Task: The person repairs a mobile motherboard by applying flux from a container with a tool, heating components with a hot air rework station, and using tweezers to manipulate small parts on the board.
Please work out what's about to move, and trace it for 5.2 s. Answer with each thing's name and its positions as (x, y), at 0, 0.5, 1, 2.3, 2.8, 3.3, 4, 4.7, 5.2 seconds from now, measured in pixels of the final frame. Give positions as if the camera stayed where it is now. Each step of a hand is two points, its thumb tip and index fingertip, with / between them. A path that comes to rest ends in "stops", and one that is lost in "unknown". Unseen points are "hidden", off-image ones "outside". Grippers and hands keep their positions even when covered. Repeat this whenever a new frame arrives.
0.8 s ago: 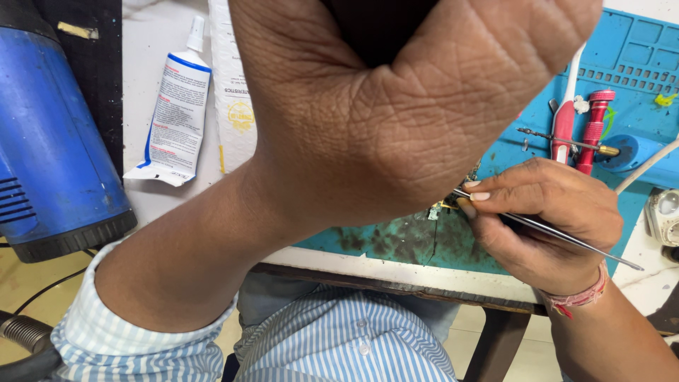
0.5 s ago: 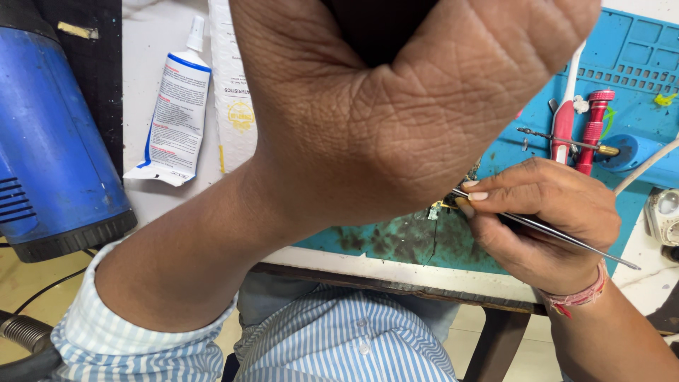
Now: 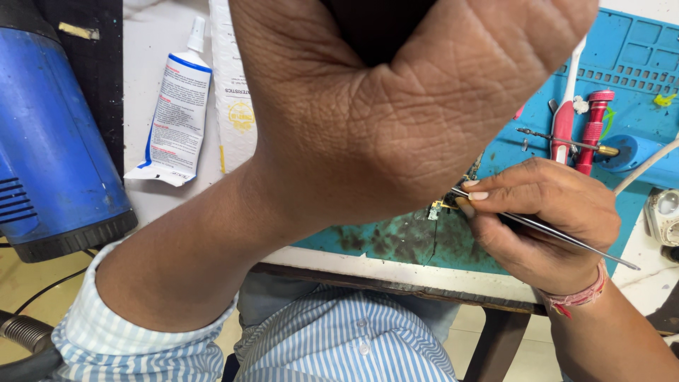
metal tweezers: (541, 227) (548, 227) (563, 225) (532, 244) (542, 245) (553, 242) (558, 244) (575, 211) (589, 187)
black hot air gun handpiece: (376, 27) (378, 29) (394, 26) (421, 46) (458, 58) (463, 57) (468, 60) (438, 50) (428, 55)
left hand: (476, 137)/(443, 145) (512, 55)/(468, 106) (495, 74)/(473, 106) (477, 149)/(457, 160) (469, 121)/(442, 119) (483, 115)/(451, 108) (434, 97)/(423, 117) (439, 103)/(422, 79) (512, 123)/(487, 114)
right hand: (477, 206)/(481, 193) (477, 203)/(492, 192) (487, 198)/(507, 185) (467, 222)/(478, 213) (470, 218)/(487, 211) (468, 213)/(491, 201) (476, 211)/(501, 205) (451, 198)/(471, 172) (525, 185)/(538, 177)

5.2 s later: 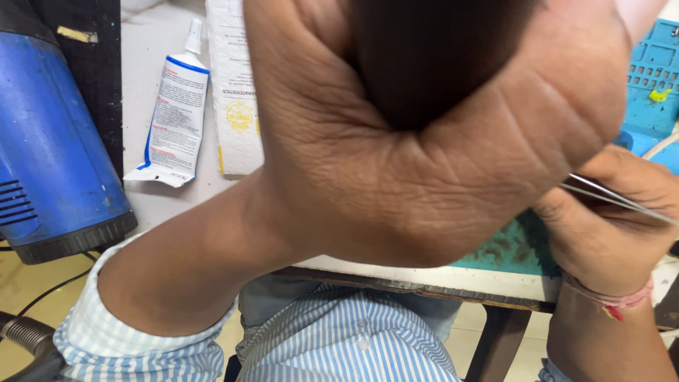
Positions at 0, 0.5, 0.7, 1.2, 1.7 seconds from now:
metal tweezers: (594, 190) (579, 216) (575, 217) (567, 216) (555, 218)
black hot air gun handpiece: (430, 55) (447, 61) (452, 57) (453, 55) (386, 49)
left hand: (516, 124)/(490, 115) (499, 136)/(473, 137) (496, 121)/(471, 127) (481, 124)/(461, 135) (615, 102)/(597, 74)
right hand: (529, 188)/(542, 179) (499, 214)/(520, 192) (505, 215)/(520, 196) (506, 215)/(520, 195) (494, 213)/(508, 201)

